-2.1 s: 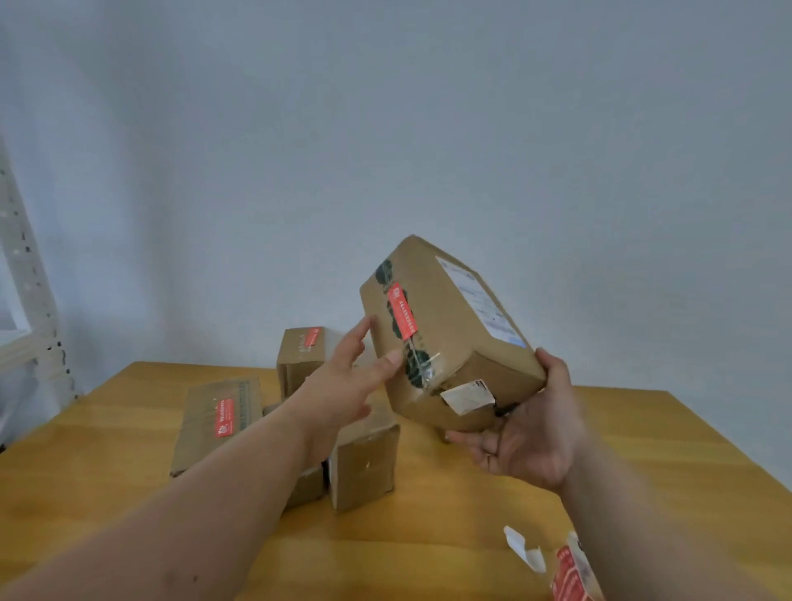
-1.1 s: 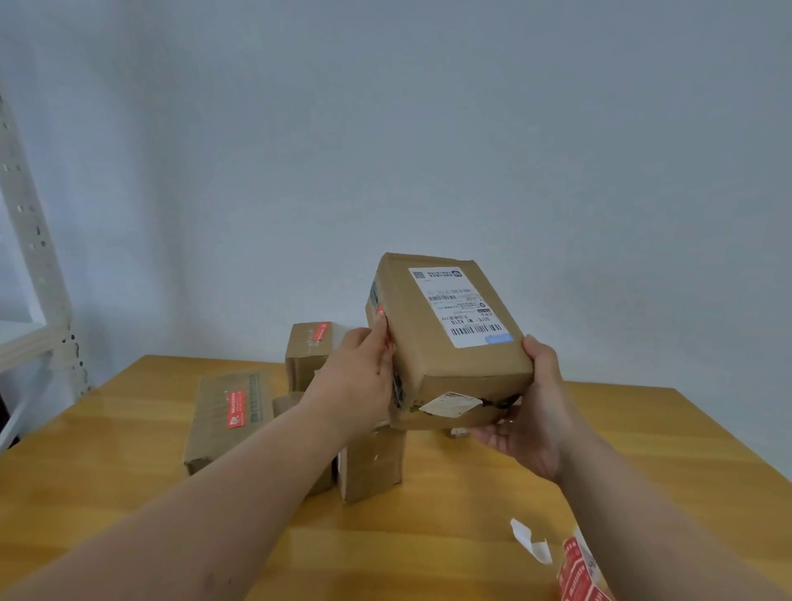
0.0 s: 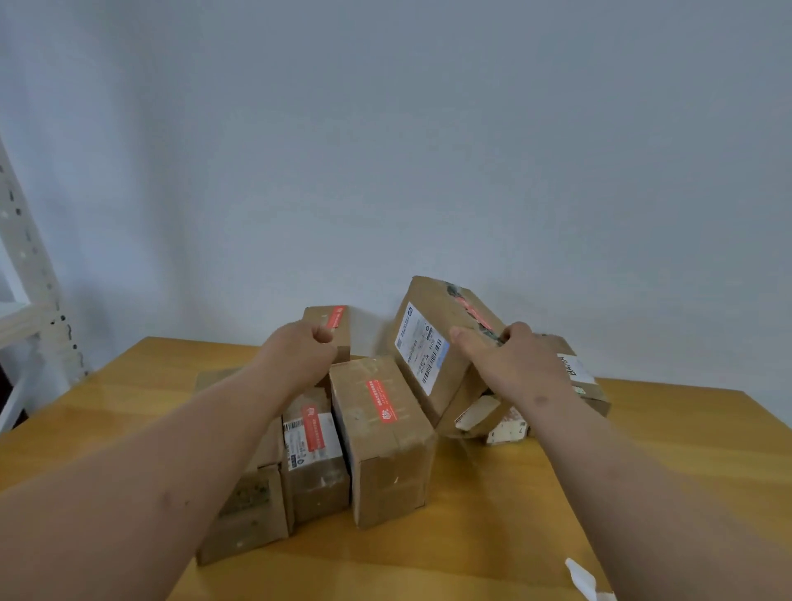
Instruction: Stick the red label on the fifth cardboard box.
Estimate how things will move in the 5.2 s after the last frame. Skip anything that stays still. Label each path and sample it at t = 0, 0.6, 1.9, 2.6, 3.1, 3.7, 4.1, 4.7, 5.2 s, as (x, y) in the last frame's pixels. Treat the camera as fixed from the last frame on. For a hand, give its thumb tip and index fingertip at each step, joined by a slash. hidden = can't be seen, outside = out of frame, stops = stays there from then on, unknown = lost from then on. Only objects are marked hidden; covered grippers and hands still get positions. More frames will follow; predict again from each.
large cardboard box with dark green tape: (452, 353) (424, 369) (448, 546) stops
medium cardboard box with shipping label: (327, 337) (326, 339) (364, 321) outside outside outside outside outside outside
red label sticker: (335, 317) (336, 316) (405, 288) outside (393, 578) (386, 572) (386, 580) (405, 542) (418, 576)
left hand: (330, 344)/(334, 335) (341, 340)/(317, 316) (439, 415)/(324, 292) outside/(398, 529) outside/(379, 530) outside/(375, 523) outside/(369, 519) outside/(372, 520) (378, 535)/(369, 566)
right hand: (448, 322)/(495, 338) (407, 339)/(403, 345) (326, 352)/(387, 341) outside/(426, 579) (446, 553)/(445, 553) (431, 546)/(430, 551) (417, 541)/(423, 557) (446, 522)/(447, 545) (457, 553)/(460, 565)

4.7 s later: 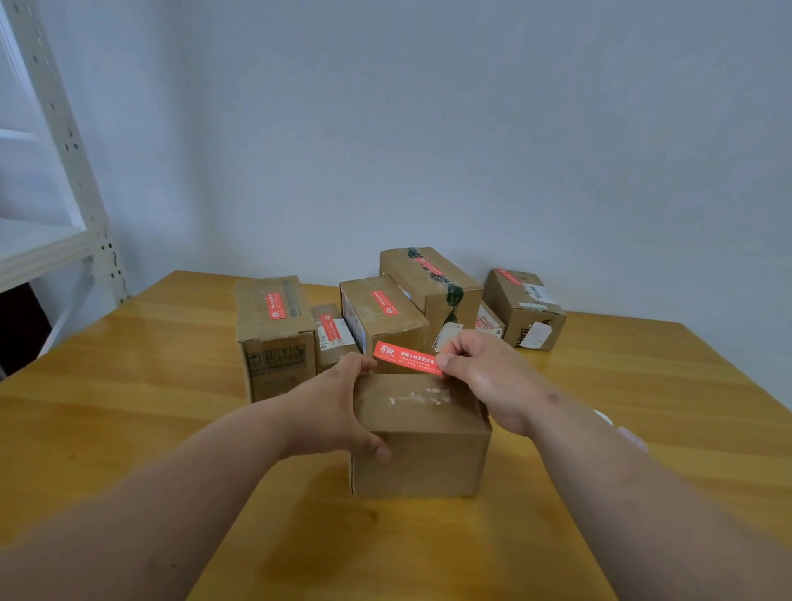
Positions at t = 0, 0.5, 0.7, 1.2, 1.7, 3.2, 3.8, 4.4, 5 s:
red label sticker: (408, 358) (416, 374) (416, 378) (415, 391) (414, 392) (412, 397) (411, 397) (411, 397) (413, 404)
left hand: (393, 454)/(384, 361) (391, 351)/(383, 379) (389, 369)/(382, 386) (394, 376)/(381, 390) (395, 376)/(384, 388) (392, 405)/(394, 375) (396, 383)/(390, 371) (416, 391)/(390, 374) (391, 391)/(392, 376)
right hand: (435, 352)/(436, 363) (442, 366)/(444, 371) (440, 370)/(441, 376) (432, 373)/(438, 386) (435, 374)/(440, 385) (433, 405)/(426, 384) (425, 387)/(424, 382) (406, 398)/(424, 385) (437, 400)/(424, 387)

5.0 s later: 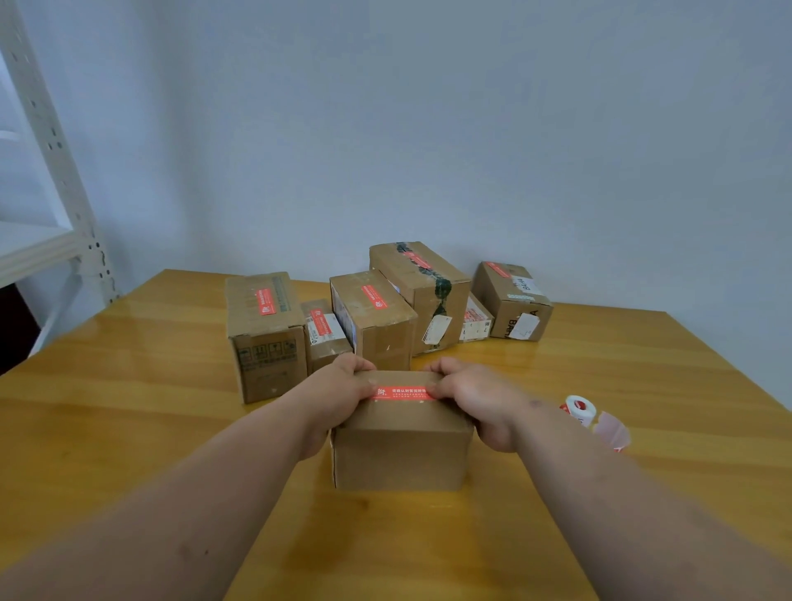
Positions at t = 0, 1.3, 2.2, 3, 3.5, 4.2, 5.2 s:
medium cardboard box with shipping label: (401, 430) (400, 414) (401, 432) (380, 442) (382, 432) stops
red label sticker: hidden (376, 372) (391, 374) (413, 397) (401, 400) (400, 400) (408, 400)
left hand: (379, 382)/(380, 368) (345, 391)/(343, 378) (356, 369)/(349, 356) (383, 372)/(392, 375) (373, 398)/(387, 382) (373, 385)/(375, 388) (375, 363)/(380, 362)
right hand: (425, 390)/(412, 377) (444, 388)/(450, 382) (417, 387)/(414, 378) (426, 392)/(412, 365) (416, 396)/(425, 376) (418, 395)/(425, 374) (445, 404)/(416, 363)

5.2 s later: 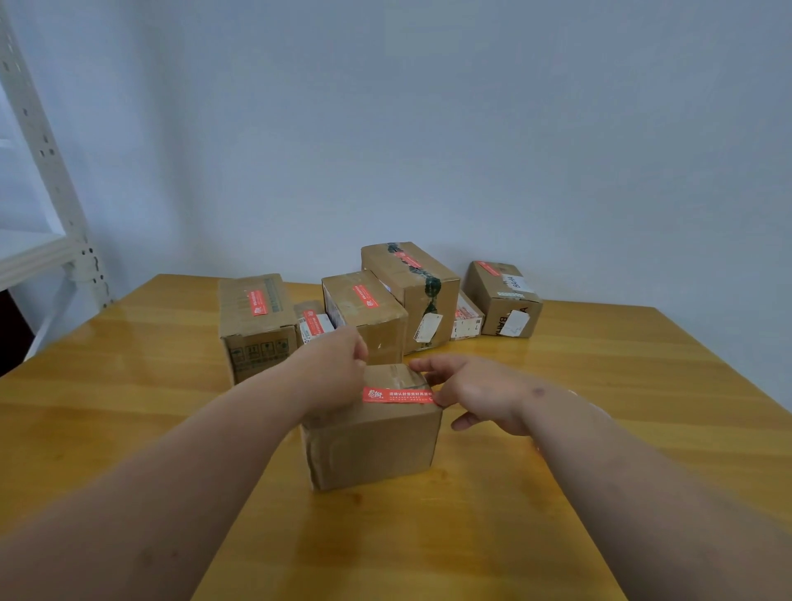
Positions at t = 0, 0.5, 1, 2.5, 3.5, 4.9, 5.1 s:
red label sticker: (398, 395) (401, 397) (402, 391) (364, 386) (367, 391) (372, 395) (373, 396)
left hand: (365, 359)/(370, 359) (373, 376)/(366, 377) (374, 369)/(374, 374) (354, 364)/(340, 375) (347, 372)/(335, 384) (363, 391)/(340, 373) (368, 395)/(342, 369)
right hand: (435, 398)/(406, 360) (427, 406)/(405, 362) (425, 428)/(406, 365) (387, 370)/(402, 387) (387, 370)/(403, 383) (387, 398)/(380, 369) (383, 403)/(381, 371)

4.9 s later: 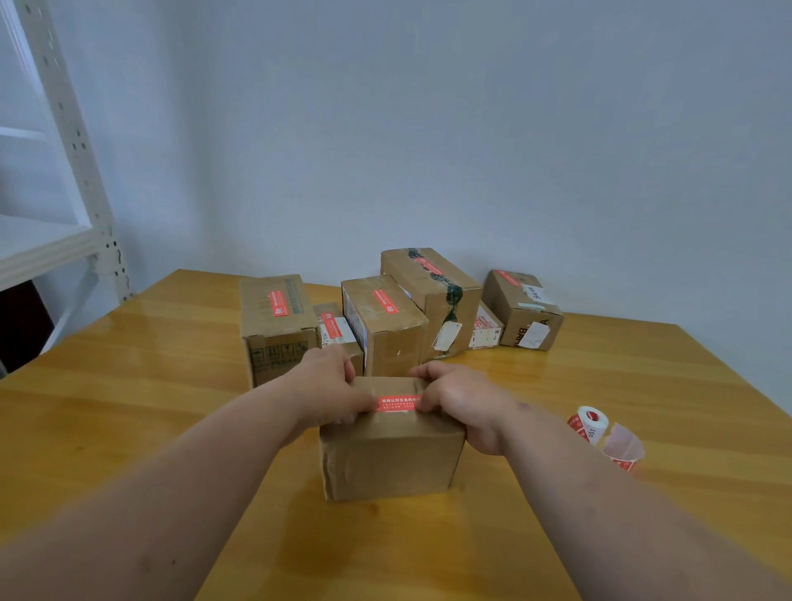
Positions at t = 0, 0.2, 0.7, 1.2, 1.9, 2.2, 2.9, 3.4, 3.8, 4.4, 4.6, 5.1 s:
medium cardboard box with shipping label: (391, 439) (392, 439) (390, 439) (390, 438) (391, 440) (390, 440) (392, 441) (395, 406) (360, 306) (335, 285) (337, 274) (331, 297)
cardboard box with green print: (278, 326) (278, 326) (278, 326) (278, 326) (278, 326) (278, 326) (278, 326) (278, 326) (275, 334) (270, 314) (274, 305) (274, 306)
red label sticker: (394, 404) (394, 404) (390, 405) (393, 405) (392, 407) (392, 408) (395, 409) (410, 355) (389, 274) (355, 263) (353, 254) (336, 270)
left hand: (384, 399)/(362, 379) (389, 403)/(363, 376) (363, 390)/(359, 371) (382, 396)/(365, 373) (367, 398)/(363, 375) (373, 398)/(363, 372) (366, 406)/(367, 372) (328, 323)/(338, 320) (294, 321)/(279, 284) (306, 333)/(290, 315) (310, 323)/(289, 307) (306, 329)/(264, 293)
right hand: (408, 407)/(400, 377) (404, 412)/(402, 379) (415, 394)/(401, 380) (401, 392)/(397, 382) (418, 413)/(403, 379) (407, 400)/(401, 382) (417, 420)/(402, 381) (438, 412)/(419, 350) (364, 297)/(401, 268) (313, 300)/(363, 263) (307, 289)/(355, 254) (298, 299)/(347, 263)

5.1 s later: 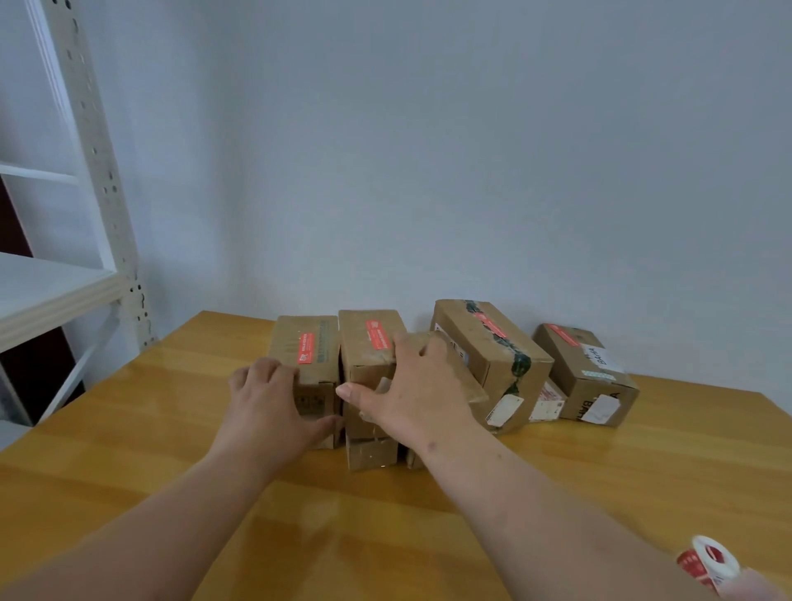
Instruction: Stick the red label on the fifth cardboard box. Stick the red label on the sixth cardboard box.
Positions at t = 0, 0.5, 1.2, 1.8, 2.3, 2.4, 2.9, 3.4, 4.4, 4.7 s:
medium cardboard box with shipping label: (372, 369) (364, 354) stops
small slim cardboard box: (547, 400) (547, 400) (547, 400) (542, 373) (544, 391) (543, 393) (570, 413) (561, 412) (449, 564) (449, 563)
cardboard box with green print: (306, 375) (298, 359) stops
red label sticker: (377, 335) (364, 322) stops
left hand: (343, 409)/(296, 361) (354, 505)/(356, 449) (362, 449)/(326, 448) (475, 448)/(467, 428) (465, 444)/(462, 430) (462, 445)/(460, 430) (455, 452)/(455, 437) (454, 436)/(439, 412) (448, 588)/(432, 497) (450, 592)/(432, 501)
right hand: (339, 381)/(393, 330) (360, 482)/(366, 468) (442, 446)/(440, 457) (541, 425)/(538, 379) (532, 404)/(554, 393) (530, 411)/(554, 396) (569, 412)/(610, 408) (607, 497)/(615, 405) (528, 591)/(515, 552) (526, 569)/(516, 554)

